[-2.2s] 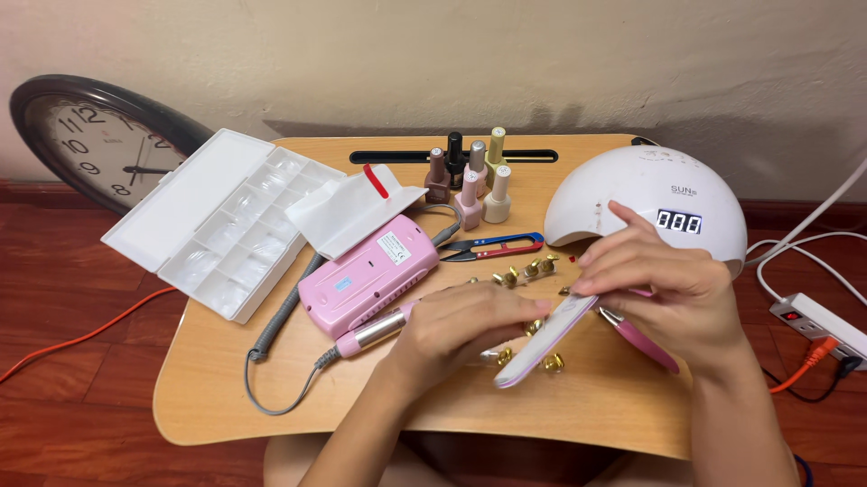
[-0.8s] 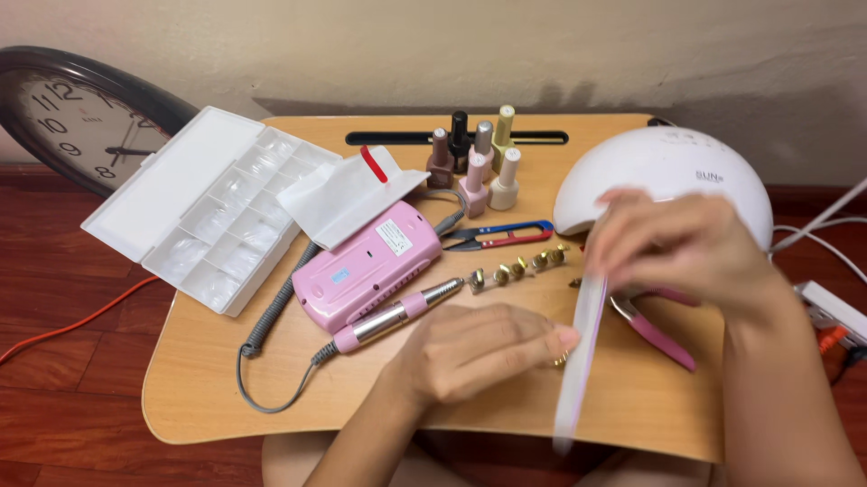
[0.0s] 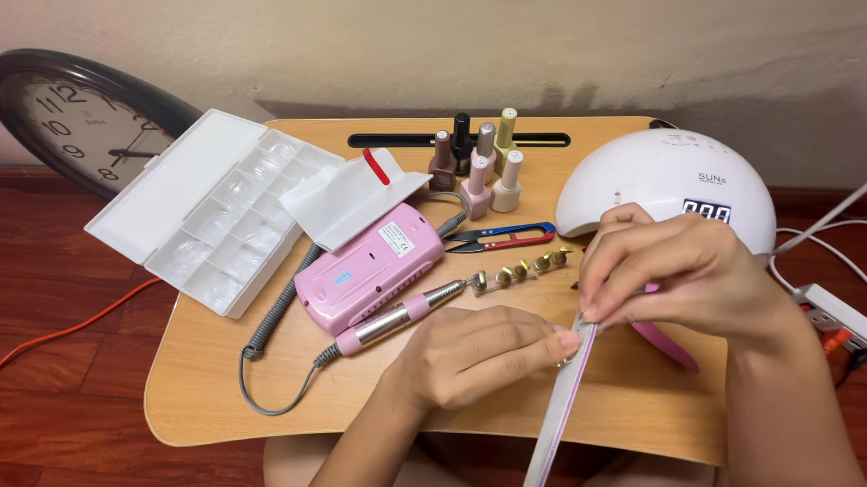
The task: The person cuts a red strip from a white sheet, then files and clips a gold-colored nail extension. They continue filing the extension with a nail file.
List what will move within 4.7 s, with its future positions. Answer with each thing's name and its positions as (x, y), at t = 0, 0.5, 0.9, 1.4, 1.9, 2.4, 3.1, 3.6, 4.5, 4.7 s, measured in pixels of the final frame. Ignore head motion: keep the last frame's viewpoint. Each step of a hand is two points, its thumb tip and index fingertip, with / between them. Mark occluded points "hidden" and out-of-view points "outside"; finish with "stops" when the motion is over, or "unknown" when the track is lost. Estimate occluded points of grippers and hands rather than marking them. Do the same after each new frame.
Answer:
white and pink nail file: (573, 364) (589, 302) (585, 302) (586, 299) (576, 348) (592, 304) (592, 302) (617, 278) (562, 315) (562, 317)
gold stand with nail extension: (564, 358) (560, 360) (565, 351) (562, 354) (558, 341) (552, 330) stops
left hand: (547, 350)/(571, 331) (541, 340)/(568, 328) (552, 338)/(570, 339) (541, 345)/(565, 340) (549, 338)/(564, 336) (543, 336)/(556, 325) (540, 328)/(558, 323) (524, 327)/(551, 316) (529, 332)/(550, 323) (530, 331)/(552, 322)
right hand: (595, 331)/(596, 321) (602, 272)/(612, 267) (597, 275)/(597, 270) (599, 275)/(602, 265) (609, 314)/(606, 313) (612, 284)/(619, 277) (618, 281)/(622, 271) (637, 259)/(646, 256) (572, 278)/(577, 275) (575, 267)/(575, 263)

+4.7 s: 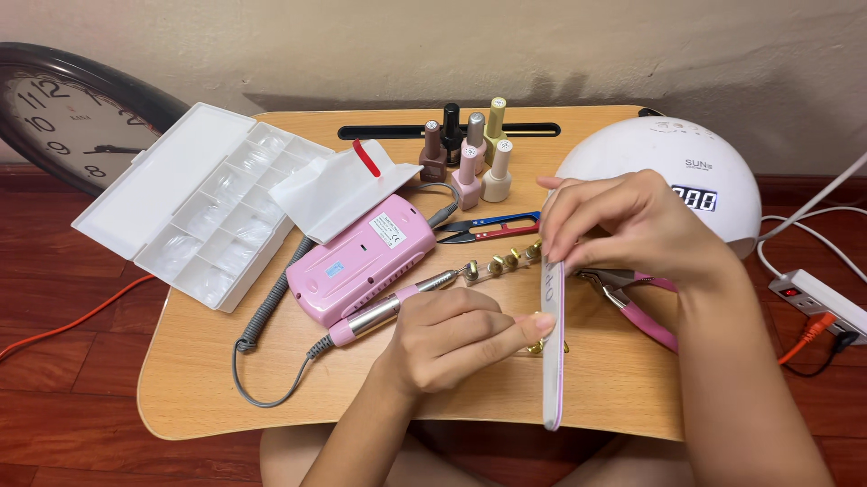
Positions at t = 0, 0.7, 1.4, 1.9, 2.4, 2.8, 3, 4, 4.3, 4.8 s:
white and pink nail file: (553, 307) (623, 246) (569, 268) (559, 295) (563, 272) (562, 268) (608, 242) (560, 317) (574, 277) (572, 270)
gold stand with nail extension: (540, 321) hidden hidden (542, 350) (543, 349) (540, 347) (539, 344) (535, 327) (532, 316) (534, 320)
left hand: (521, 321)/(542, 312) (508, 311)/(525, 301) (511, 329)/(539, 320) (513, 335)/(539, 330) (517, 336)/(543, 327) (523, 340)/(541, 331) (519, 341)/(531, 330) (522, 326)/(539, 320) (518, 314)/(536, 311) (510, 322)/(533, 312)
right hand: (565, 257)/(566, 254) (643, 219)/(651, 219) (584, 238)/(590, 235) (572, 256)/(577, 255) (574, 241)/(583, 238) (581, 241)/(584, 240) (625, 220)/(629, 213) (580, 282)/(577, 274) (594, 254)/(594, 248) (588, 242)/(591, 234)

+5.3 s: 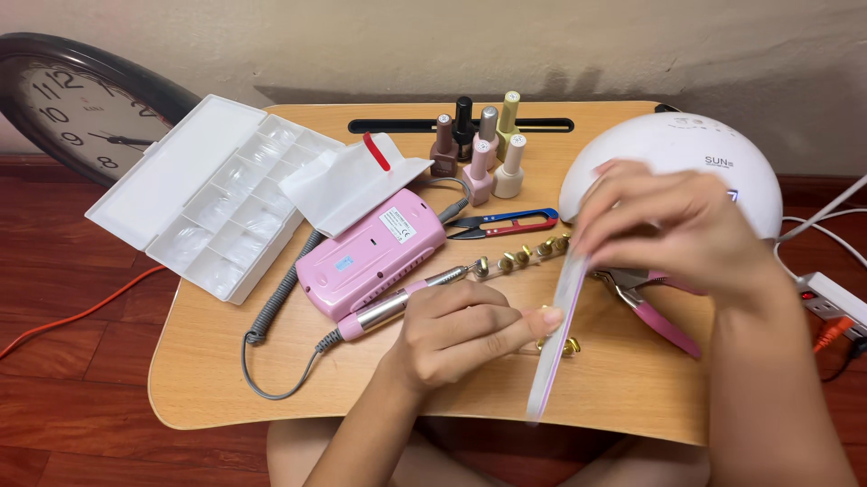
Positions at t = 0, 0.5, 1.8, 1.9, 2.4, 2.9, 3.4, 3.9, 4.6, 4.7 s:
white and pink nail file: (565, 300) (560, 302) (616, 314) (614, 324) (583, 245) (603, 253) (614, 275) (582, 311) (567, 319) (597, 281)
gold stand with nail extension: (547, 313) (547, 309) (534, 322) (534, 324) (535, 317) (535, 311) (535, 311) (545, 332) (544, 326) (547, 321)
left hand: (526, 316)/(548, 308) (519, 311)/(546, 303) (511, 320)/(543, 300) (520, 322)/(542, 303) (522, 316)/(543, 283) (530, 319)/(544, 287) (529, 316)/(533, 291) (536, 331)/(549, 310) (538, 326)/(548, 303) (536, 326)/(549, 303)
right hand: (584, 263)/(586, 260) (576, 267)/(578, 263) (635, 311)/(645, 311) (637, 321)/(641, 317) (541, 325)/(561, 271) (546, 305)/(564, 293) (635, 297)/(610, 318) (611, 295)/(597, 289) (586, 303)/(597, 298) (607, 276)/(627, 275)

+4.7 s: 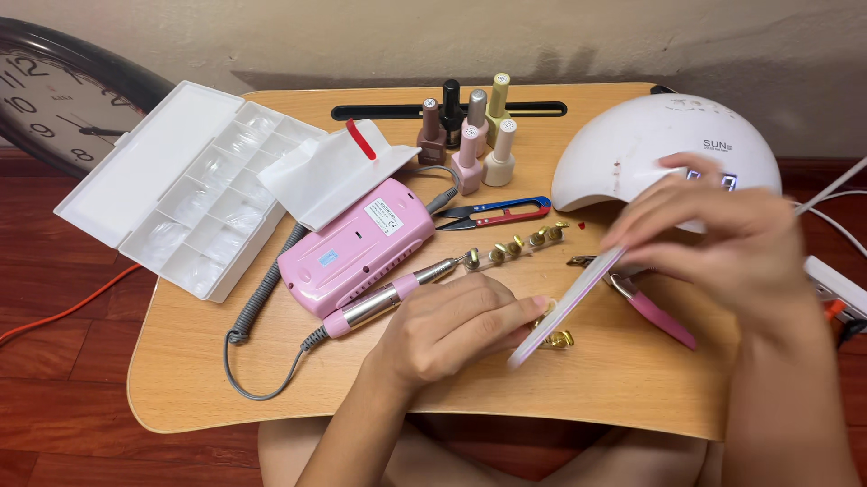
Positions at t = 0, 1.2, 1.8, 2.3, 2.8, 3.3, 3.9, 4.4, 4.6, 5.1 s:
white and pink nail file: (596, 272) (555, 319) (634, 269) (627, 266) (609, 272) (581, 293) (595, 268) (591, 283) (606, 251) (606, 257)
gold stand with nail extension: (543, 317) (543, 312) (528, 318) (535, 326) (542, 330) (541, 340) (547, 341) (546, 340) (542, 333) (542, 328)
left hand: (532, 322)/(546, 298) (513, 320)/(538, 300) (519, 319)/(521, 298) (527, 336)/(535, 311) (529, 341)/(539, 315) (528, 335)/(545, 312) (521, 332)/(549, 312) (530, 335)/(550, 312) (532, 328)/(544, 305) (517, 318)/(542, 301)
right hand: (607, 267)/(627, 266) (576, 302)/(586, 297) (651, 263)/(666, 254) (642, 251)/(667, 253) (626, 254)/(640, 257) (601, 283)/(607, 275) (608, 256)/(615, 250) (611, 278)/(608, 263) (619, 245)/(619, 229) (618, 259)/(622, 236)

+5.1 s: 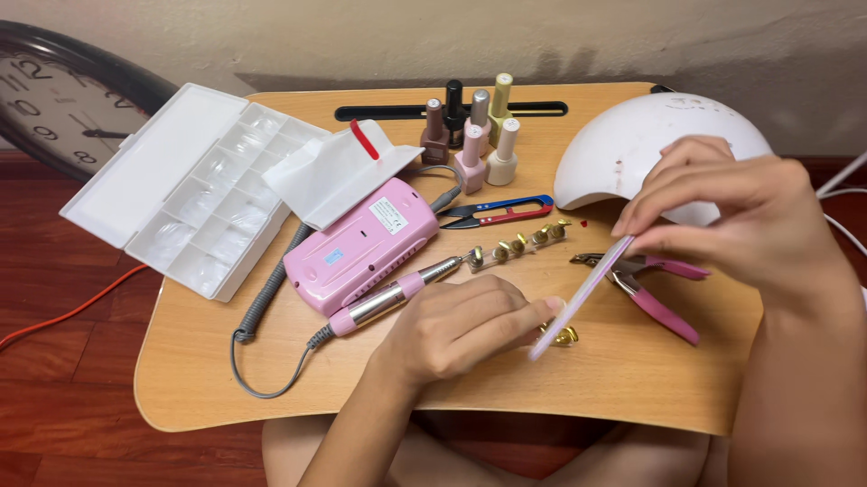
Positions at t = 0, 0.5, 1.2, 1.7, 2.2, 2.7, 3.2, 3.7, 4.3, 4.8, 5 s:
white and pink nail file: (614, 253) (658, 284) (584, 296) (640, 272) (649, 269) (650, 263) (618, 231) (602, 231) (602, 255) (568, 264) (571, 262)
gold stand with nail extension: (551, 322) (552, 327) (555, 310) (541, 322) (547, 330) (550, 329) (539, 308) (554, 241) (541, 305) (534, 301) (534, 301)
left hand: (526, 312)/(551, 295) (541, 323)/(554, 300) (523, 313)/(548, 293) (534, 325)/(538, 301) (539, 331)/(546, 307) (541, 325)/(548, 304) (534, 317)/(544, 280) (534, 297)/(537, 253) (529, 308)/(542, 296) (528, 302)/(532, 290) (527, 302)/(534, 290)
right hand: (625, 255)/(629, 232) (687, 275)/(696, 264) (599, 280)/(610, 282) (655, 270)/(672, 258) (668, 264)/(677, 256) (665, 254)/(679, 250) (639, 260)/(642, 242) (545, 276)/(560, 263) (558, 295)/(565, 275) (538, 296)/(532, 282) (540, 299)/(533, 280)

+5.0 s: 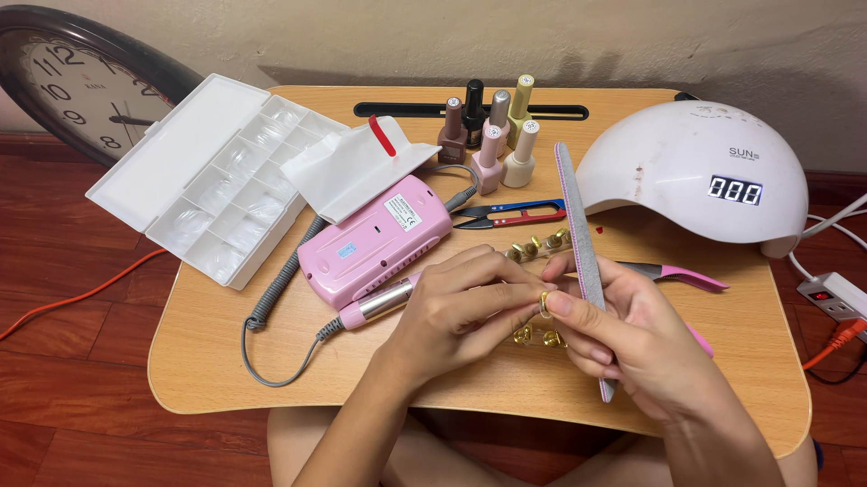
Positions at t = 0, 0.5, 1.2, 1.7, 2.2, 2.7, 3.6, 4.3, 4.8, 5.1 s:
white and pink nail file: (585, 265) (620, 246) (605, 271) (601, 262) (607, 264) (622, 253) (658, 260) (615, 266) (610, 263) (637, 242)
right hand: (551, 301)/(545, 282) (631, 277)/(583, 259) (628, 254)/(623, 251) (617, 247)/(633, 260) (626, 248)/(638, 257) (633, 238)/(651, 238) (677, 255)/(689, 252) (633, 254)/(644, 252) (638, 240)/(643, 247) (648, 229)/(668, 228)

